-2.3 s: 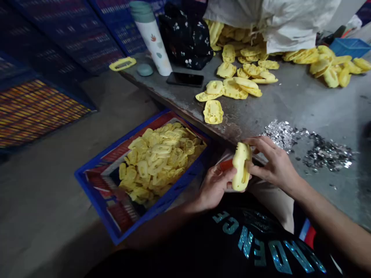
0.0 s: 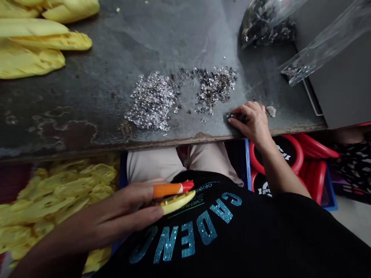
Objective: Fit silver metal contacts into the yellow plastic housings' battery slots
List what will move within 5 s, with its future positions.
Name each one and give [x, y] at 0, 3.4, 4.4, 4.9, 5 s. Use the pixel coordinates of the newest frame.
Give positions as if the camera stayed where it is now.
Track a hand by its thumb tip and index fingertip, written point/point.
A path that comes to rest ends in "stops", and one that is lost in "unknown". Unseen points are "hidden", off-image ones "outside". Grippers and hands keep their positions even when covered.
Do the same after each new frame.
right hand: [229, 118]/[230, 116] [199, 164]/[193, 162] [200, 159]/[196, 158] [196, 166]/[190, 156] [196, 166]/[193, 158]

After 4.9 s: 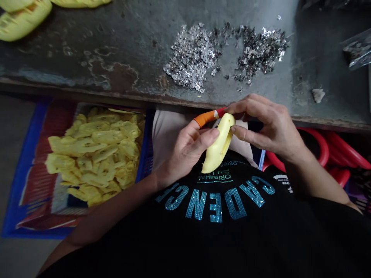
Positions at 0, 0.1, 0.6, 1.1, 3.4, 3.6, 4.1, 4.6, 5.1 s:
yellow plastic housing: [219, 144] [217, 143] [226, 140] [227, 142] hidden [197, 116] [208, 133] [216, 143] [219, 143]
small silver metal contact: hidden hidden hidden hidden hidden hidden [218, 119] [224, 130] [230, 135]
left hand: [218, 127]/[222, 113] [213, 132]/[224, 118] [227, 157]/[228, 124] [234, 164]/[235, 131] unknown
right hand: [231, 129]/[226, 118] [231, 129]/[229, 120] [234, 131]/[235, 119] [236, 138]/[240, 120] [242, 93]/[240, 92] [237, 96]/[236, 96] [224, 127]/[219, 126] [229, 139]/[226, 136] [232, 135]/[229, 120]

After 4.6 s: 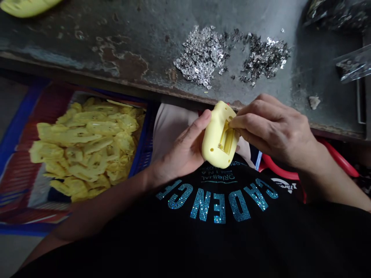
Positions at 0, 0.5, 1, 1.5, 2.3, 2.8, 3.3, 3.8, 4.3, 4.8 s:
yellow plastic housing: [220, 135] [224, 134] [221, 128] [172, 103] [207, 124] [218, 130] [217, 130] [217, 131] [213, 130] [213, 130]
small silver metal contact: hidden hidden hidden hidden [217, 109] [223, 115] [220, 115] [220, 117] [218, 116] [217, 114]
left hand: [216, 111]/[238, 121] [214, 113]/[230, 114] [219, 142]/[222, 122] [158, 98]/[177, 92] [195, 108]/[218, 107] [211, 118]/[226, 111] [206, 119]/[222, 115] [205, 122]/[221, 117] [200, 114]/[223, 116] [199, 115]/[222, 118]
right hand: [234, 130]/[230, 129] [237, 128]/[235, 113] [223, 131]/[227, 98] [215, 88]/[216, 93] [216, 108]/[219, 114] [223, 117]/[224, 120] [222, 118]/[221, 119] [217, 119]/[221, 122] [227, 115]/[221, 109] [226, 123]/[219, 113]

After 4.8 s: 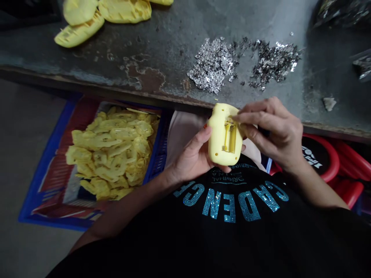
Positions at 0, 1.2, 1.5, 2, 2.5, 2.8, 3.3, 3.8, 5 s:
yellow plastic housing: [225, 135] [158, 105] [88, 139] hidden hidden hidden hidden hidden hidden
yellow plastic housing: outside outside outside outside [174, 141] [206, 160] [205, 157] hidden [223, 128]
left hand: [214, 122]/[233, 123] [152, 112]/[164, 112] [76, 141]/[111, 132] [134, 101]/[149, 106] [167, 96]/[189, 117] [196, 156]/[206, 147] [197, 165]/[203, 152] unknown
right hand: [238, 128]/[232, 119] [162, 96]/[128, 62] [143, 2]/outside [163, 14]/[153, 6] [196, 141]/[188, 152] [267, 95]/[258, 93] [275, 90]/[269, 95] [274, 95]/[275, 95] [245, 110]/[245, 110]

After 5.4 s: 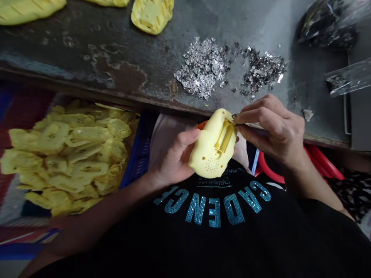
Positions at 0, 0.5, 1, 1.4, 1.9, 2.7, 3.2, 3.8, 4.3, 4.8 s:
yellow plastic housing: [214, 144] [214, 144] [215, 145] [216, 147] [217, 147] [235, 157] [241, 158] [235, 145] [214, 155] hidden
left hand: [208, 133]/[230, 121] [209, 133]/[226, 129] [211, 134]/[230, 136] [213, 135]/[230, 136] [214, 132]/[232, 118] [235, 171]/[234, 131] [242, 179]/[241, 146] [235, 171]/[249, 132] [203, 173]/[210, 124] unknown
right hand: [236, 125]/[230, 124] [237, 127]/[228, 127] [244, 125]/[232, 122] [237, 129]/[224, 123] [237, 127]/[230, 125] [239, 140]/[240, 131] [248, 148]/[252, 131] [243, 142]/[249, 125] [215, 136]/[212, 133] [237, 99]/[234, 98]

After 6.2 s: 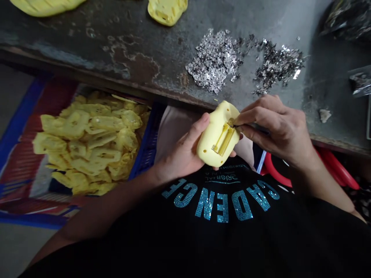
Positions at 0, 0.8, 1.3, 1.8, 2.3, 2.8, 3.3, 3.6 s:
yellow plastic housing: [219, 134] [228, 144] [230, 145] [230, 144] [230, 140] [230, 131] [222, 118] [215, 114]
small silver metal contact: [233, 124] [242, 135] [242, 134] [243, 133] [238, 137] hidden hidden hidden
left hand: [216, 112]/[234, 126] [230, 125]/[243, 131] [231, 121]/[245, 130] [235, 126]/[245, 129] [230, 129]/[236, 122] [230, 132]/[226, 107] [216, 109]/[217, 101] [206, 100]/[215, 100]
right hand: [238, 127]/[233, 127] [246, 140]/[242, 139] [246, 141]/[239, 140] [249, 140]/[240, 140] [240, 141]/[239, 139] [234, 133]/[239, 134] [256, 109]/[256, 108] [264, 103]/[259, 104]

